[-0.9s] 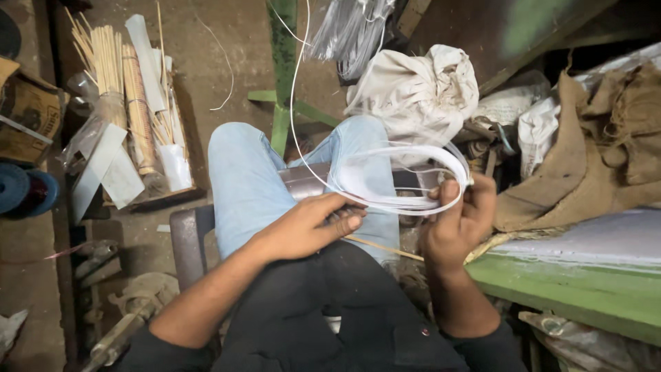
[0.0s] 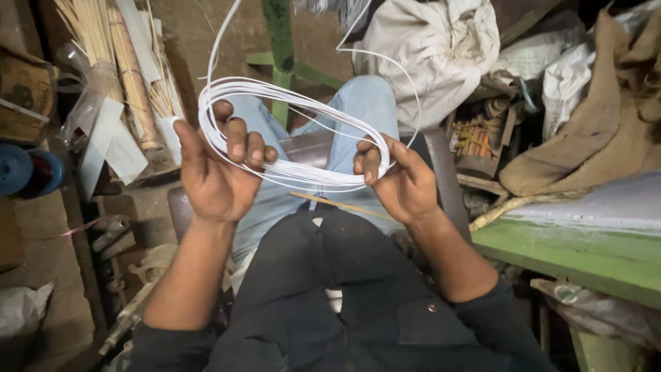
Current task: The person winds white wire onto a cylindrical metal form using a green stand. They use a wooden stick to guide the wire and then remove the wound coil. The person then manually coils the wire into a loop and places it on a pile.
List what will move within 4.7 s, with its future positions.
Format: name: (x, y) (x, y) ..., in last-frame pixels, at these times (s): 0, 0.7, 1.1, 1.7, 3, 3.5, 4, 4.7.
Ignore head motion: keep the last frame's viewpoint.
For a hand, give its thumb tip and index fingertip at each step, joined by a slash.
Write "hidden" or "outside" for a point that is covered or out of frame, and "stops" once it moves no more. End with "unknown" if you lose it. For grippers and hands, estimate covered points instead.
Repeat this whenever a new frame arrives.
white wire coil: (292, 134) (299, 128) (299, 132) (306, 138) (285, 117) (269, 84) (265, 53) (280, 37)
left hand: (178, 126)/(230, 117) (244, 105)/(280, 109) (248, 109)/(280, 114) (244, 91)/(290, 120) (241, 94)/(274, 97) (224, 48)/(262, 77) (249, 44)/(280, 39) outside
right hand: (402, 144)/(364, 144) (329, 161)/(335, 151) (319, 136)/(326, 124) (333, 121)/(331, 103) (297, 65)/(306, 76) (278, 29)/outside (304, 0)/outside (295, 118)/(337, 6)

